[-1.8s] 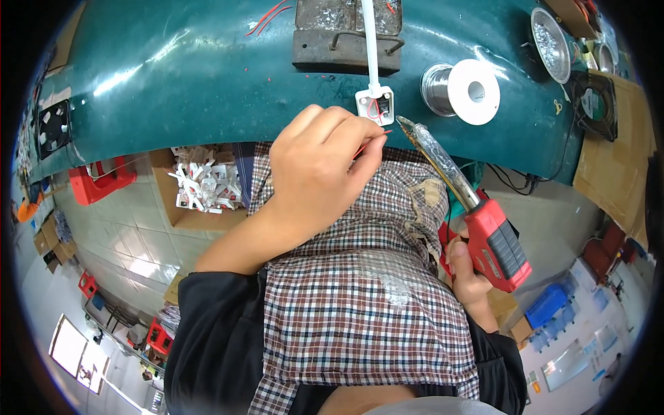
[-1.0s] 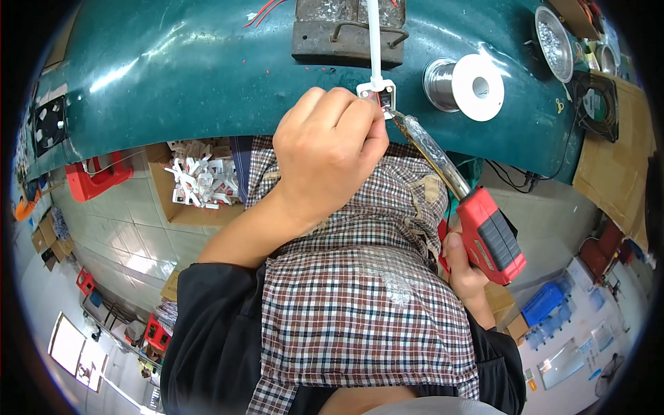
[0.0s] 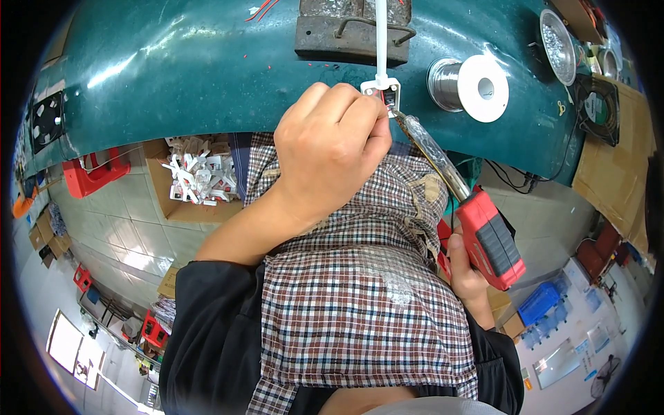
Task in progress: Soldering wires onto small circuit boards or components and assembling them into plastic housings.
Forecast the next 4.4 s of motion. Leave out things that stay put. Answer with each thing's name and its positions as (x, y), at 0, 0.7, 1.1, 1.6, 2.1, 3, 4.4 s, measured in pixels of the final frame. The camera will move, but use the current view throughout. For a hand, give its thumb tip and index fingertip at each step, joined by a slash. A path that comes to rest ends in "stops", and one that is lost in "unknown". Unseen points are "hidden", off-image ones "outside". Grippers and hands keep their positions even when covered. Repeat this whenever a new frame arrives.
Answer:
red soldering gun: (483, 228) (589, 210) (598, 50) outside outside (552, 108) (593, 166)
white plastic housing with stem and wires: (383, 93) (383, 93) (391, 94) (422, 100) outside (486, 58) (498, 69)
small white cover with circuit board: hidden hidden outside outside outside (497, 108) (497, 108)
short red wire: hidden hidden hidden (386, 151) (385, 40) (481, 71) (501, 121)
left hand: (374, 114)/(371, 117) (373, 114)/(372, 118) (368, 109)/(379, 98) (357, 74)/(369, 63) (373, 61)/(341, 35) (470, 84)/(459, 64) (479, 103)/(474, 50)
right hand: (443, 241)/(450, 226) (538, 194)/(573, 160) (516, 35)/(548, 11) outside outside (496, 108)/(535, 97) (517, 119)/(564, 111)

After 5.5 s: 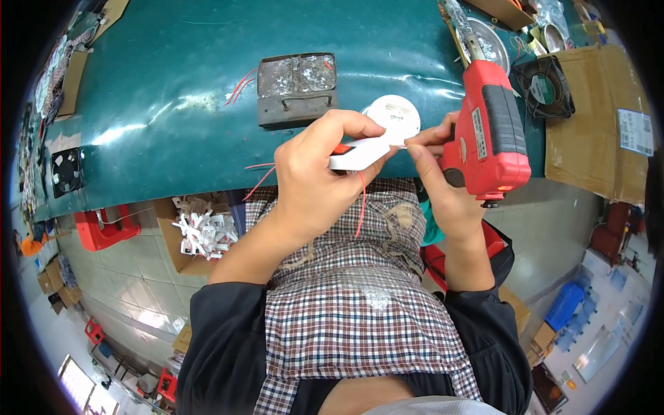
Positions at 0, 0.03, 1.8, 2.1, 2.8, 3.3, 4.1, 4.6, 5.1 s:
red soldering gun: (488, 124) (486, 125) (487, 229) (484, 227) (483, 229) (493, 234) (494, 192) (506, 133) (482, 131)
white plastic housing with stem and wires: (360, 155) (360, 153) hidden hidden hidden (368, 135) (376, 118) (372, 106) (360, 98)
short red wire: (362, 205) (362, 205) hidden hidden hidden (379, 178) (388, 162) (396, 131) (404, 131)
right hand: (408, 157)/(438, 115) (410, 153)/(445, 114) (448, 245)/(453, 229) (446, 243)/(452, 228) (444, 243)/(452, 230) (447, 249)/(455, 235) (372, 199)/(434, 144) (414, 141)/(458, 113) (423, 139)/(460, 119)

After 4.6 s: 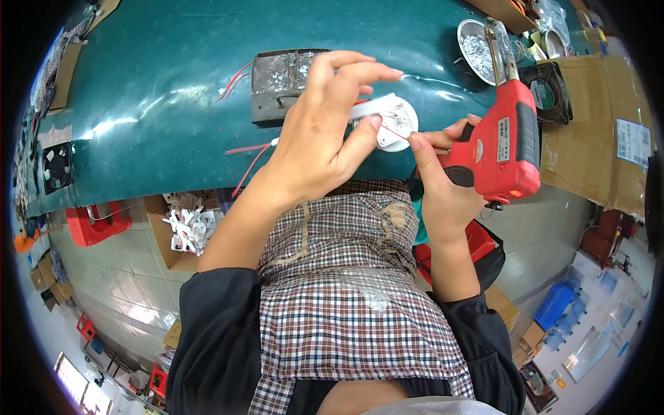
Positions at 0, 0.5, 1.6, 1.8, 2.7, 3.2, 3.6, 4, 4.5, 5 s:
red soldering gun: (505, 140) (481, 136) (495, 247) (490, 247) (488, 243) (489, 243) (491, 244) (494, 247) (500, 252) (547, 171)
white plastic housing with stem and wires: (370, 107) (358, 98) (370, 100) (368, 100) (373, 104) (377, 103) (378, 103) (378, 103) (379, 103) (368, 104)
left hand: (377, 124)/(391, 100) (387, 134)/(380, 126) (383, 129)/(380, 126) (383, 131)/(381, 128) (389, 134)/(387, 125) (386, 136)/(386, 129) (387, 135)/(388, 128) (388, 134)/(388, 128) (389, 134)/(389, 128) (383, 135)/(380, 127)
right hand: (411, 143)/(458, 117) (420, 141)/(458, 122) (451, 263)/(459, 250) (448, 263)/(457, 248) (448, 261)/(458, 248) (452, 261)/(462, 248) (452, 263)/(464, 249) (452, 264)/(464, 249) (458, 265)/(468, 254) (535, 176)/(528, 156)

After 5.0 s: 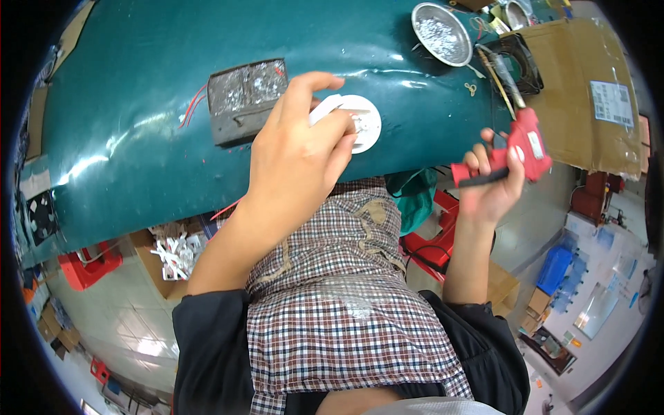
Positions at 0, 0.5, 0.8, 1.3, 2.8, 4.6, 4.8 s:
red soldering gun: (524, 145) (487, 108) (480, 108) (479, 110) (479, 110) (496, 125) (519, 142)
solder wire spool: (363, 122) (363, 122) (363, 122) (365, 121) (330, 125) (348, 130) (348, 130)
small red wire piece: (278, 72) (278, 72) (278, 72) (278, 72) hidden (412, 36) (432, 39)
left hand: (346, 136)/(342, 129) (344, 134)/(341, 130) (342, 133)/(341, 128) (345, 134)/(337, 128) (158, 278)/(142, 270) (400, 36)/(395, 50) (428, 40)/(427, 54)
right hand: (513, 151)/(502, 132) (487, 108)/(461, 121) (463, 123)/(471, 142) (352, 146)/(363, 102) (316, 134)/(307, 81) (470, 136)/(486, 151) (491, 158)/(505, 174)

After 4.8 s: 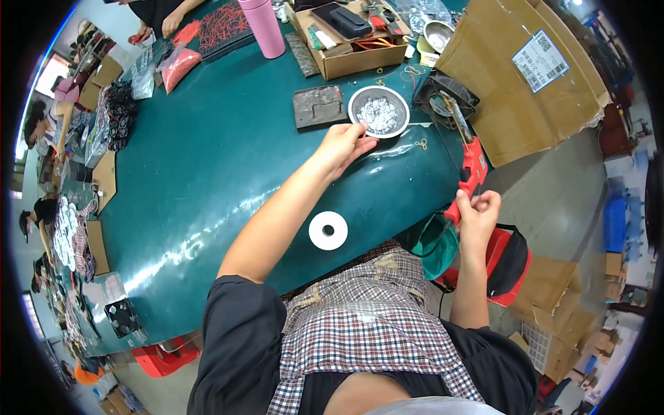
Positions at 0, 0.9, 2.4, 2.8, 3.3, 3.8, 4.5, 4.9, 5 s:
red soldering gun: (473, 166) (420, 166) (415, 157) stops
metal bowl of solder scraps: (378, 112) (378, 85) stops
bundle of short red wires: hidden hidden hidden (377, 22) (317, 62) (260, 196) (257, 215) (269, 228) (265, 224)
rubber band: hidden hidden hidden hidden hidden (256, 189) (252, 206) (257, 215) (258, 217)
small red wire piece: (364, 127) (319, 111) hidden (263, 193) (249, 159) hidden hidden hidden hidden
left hand: (366, 124)/(373, 133) (321, 119)/(320, 128) (272, 198)/(270, 195) (263, 197)/(261, 196) (244, 168)/(253, 165) (248, 201)/(258, 191) (247, 213)/(265, 202) (260, 217)/(280, 214) (264, 220)/(283, 216)
right hand: (458, 191)/(478, 197) (405, 190)/(431, 191) (383, 21)/(384, 21) (383, 24)/(392, 24) (323, 62)/(325, 65) (265, 204)/(272, 199) (273, 214)/(262, 192) (277, 251)/(243, 211) (275, 248)/(240, 211)

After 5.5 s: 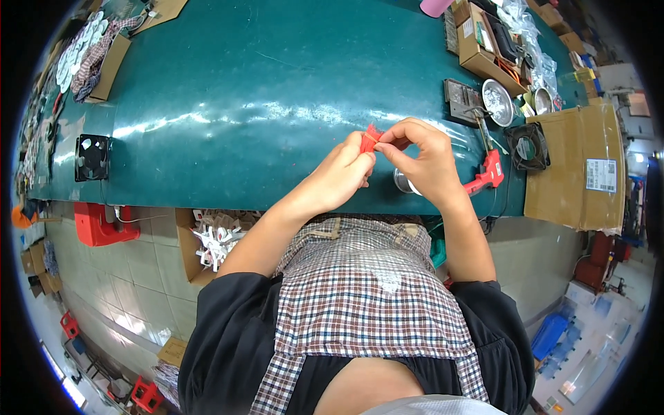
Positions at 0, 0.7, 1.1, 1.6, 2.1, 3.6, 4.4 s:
bundle of short red wires: (369, 139) (337, 167) (333, 202) (359, 165) hidden (426, 108) (422, 141)
rubber band: (371, 138) (343, 170) (367, 172) (401, 176) (412, 138) (473, 106) (456, 133)
left hand: (372, 149)/(370, 155) (336, 181)/(329, 176) (327, 213)/(320, 203) (362, 178)/(373, 183) (388, 184)/(389, 173) (435, 125)/(444, 113) (425, 162)/(434, 145)
right hand: (380, 148)/(386, 140) (354, 176)/(360, 175) (331, 207)/(353, 213) (390, 208)/(395, 130) (393, 163)/(402, 111) (453, 104)/(466, 80) (474, 115)/(425, 93)

